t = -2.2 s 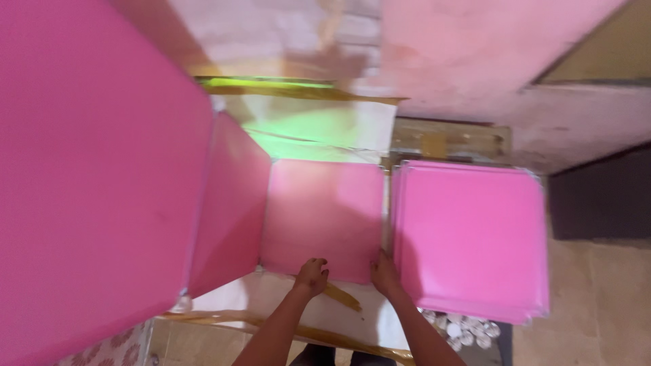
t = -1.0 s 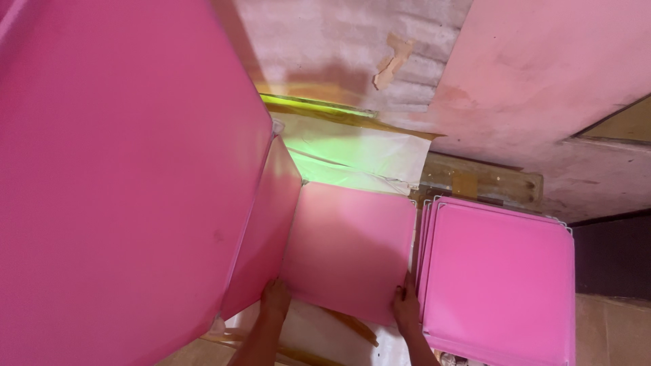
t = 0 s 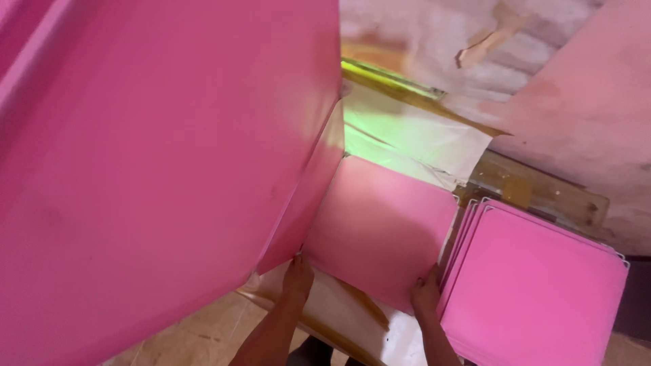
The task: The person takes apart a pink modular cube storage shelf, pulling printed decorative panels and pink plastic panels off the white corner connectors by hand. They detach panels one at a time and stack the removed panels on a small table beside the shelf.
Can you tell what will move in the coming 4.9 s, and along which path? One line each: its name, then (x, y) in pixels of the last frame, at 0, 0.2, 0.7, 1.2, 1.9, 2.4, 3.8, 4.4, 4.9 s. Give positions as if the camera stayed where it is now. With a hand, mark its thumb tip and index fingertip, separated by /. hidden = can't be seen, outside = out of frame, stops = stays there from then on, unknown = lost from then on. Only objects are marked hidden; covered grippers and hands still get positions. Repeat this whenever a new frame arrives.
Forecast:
pink square plastic panel: (379, 230) (383, 230) (392, 227) (399, 218) (416, 204) (389, 228) (572, 319) (550, 298) (550, 298)
left hand: (307, 274)/(306, 269) (306, 277)/(304, 271) (310, 276)/(306, 269) (332, 262)/(329, 253) (351, 252)/(357, 257) (325, 254)/(312, 244) (455, 328)/(459, 324) (443, 298)/(446, 287) (304, 307)/(310, 316)
right hand: (420, 276)/(438, 257) (422, 276)/(439, 257) (450, 261)/(463, 244) (464, 254)/(471, 239) (497, 246)/(503, 231) (445, 287)/(447, 280) outside/(607, 355) (478, 318)/(472, 299) (352, 283)/(345, 267)

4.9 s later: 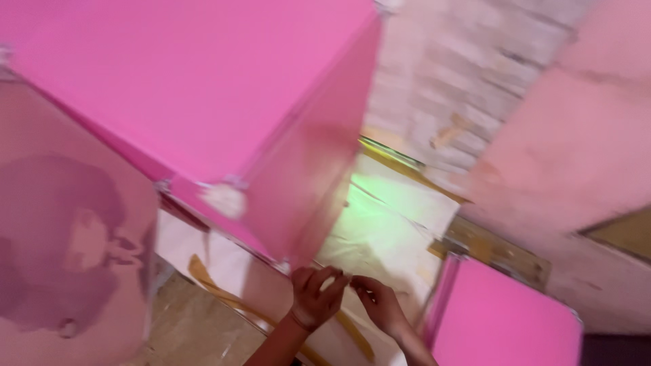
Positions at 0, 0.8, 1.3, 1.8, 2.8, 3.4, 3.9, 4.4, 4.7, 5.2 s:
white round corner connector: (224, 199) (235, 191) (231, 189) (229, 203) (235, 207) (235, 207) (236, 211) (237, 220) (249, 222) (270, 225)
left hand: (339, 279)/(350, 275) (196, 174)/(203, 153) (186, 172)/(185, 150) (186, 167)/(192, 160) (180, 161)/(187, 155) (178, 159)/(183, 155) (177, 161)/(183, 156) (178, 162)/(189, 159) (196, 164)/(203, 161) (208, 178)/(207, 156)
right hand: (358, 288)/(353, 277) (217, 210)/(224, 166) (200, 186)/(204, 168) (211, 191)/(212, 174) (224, 197)/(226, 178) (225, 193)/(229, 186) (225, 195)/(232, 188) (227, 206)/(235, 203) (233, 206)/(238, 209) (278, 210)/(283, 209)

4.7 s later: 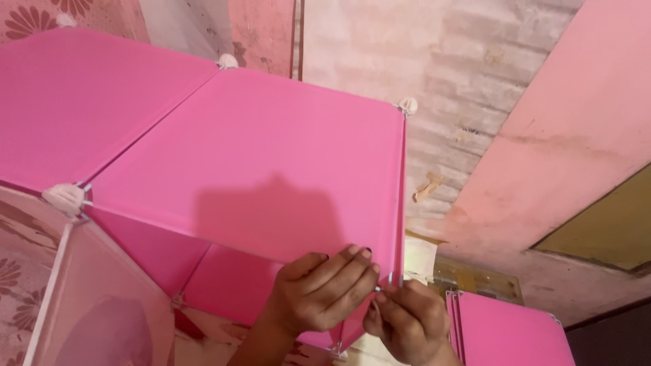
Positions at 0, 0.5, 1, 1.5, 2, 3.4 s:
white round corner connector: (414, 313) (439, 313) (403, 297) (404, 303) (406, 301) (400, 313)
left hand: (364, 269)/(372, 265) (386, 281)/(383, 262) (376, 304)/(379, 281) (395, 304)/(374, 282) (394, 302)/(374, 290) (375, 294)/(379, 282)
right hand: (373, 297)/(387, 300) (423, 294)/(430, 293) (387, 307)/(398, 274) (400, 298)/(395, 273) (392, 306)/(396, 270) (375, 297)/(395, 286)

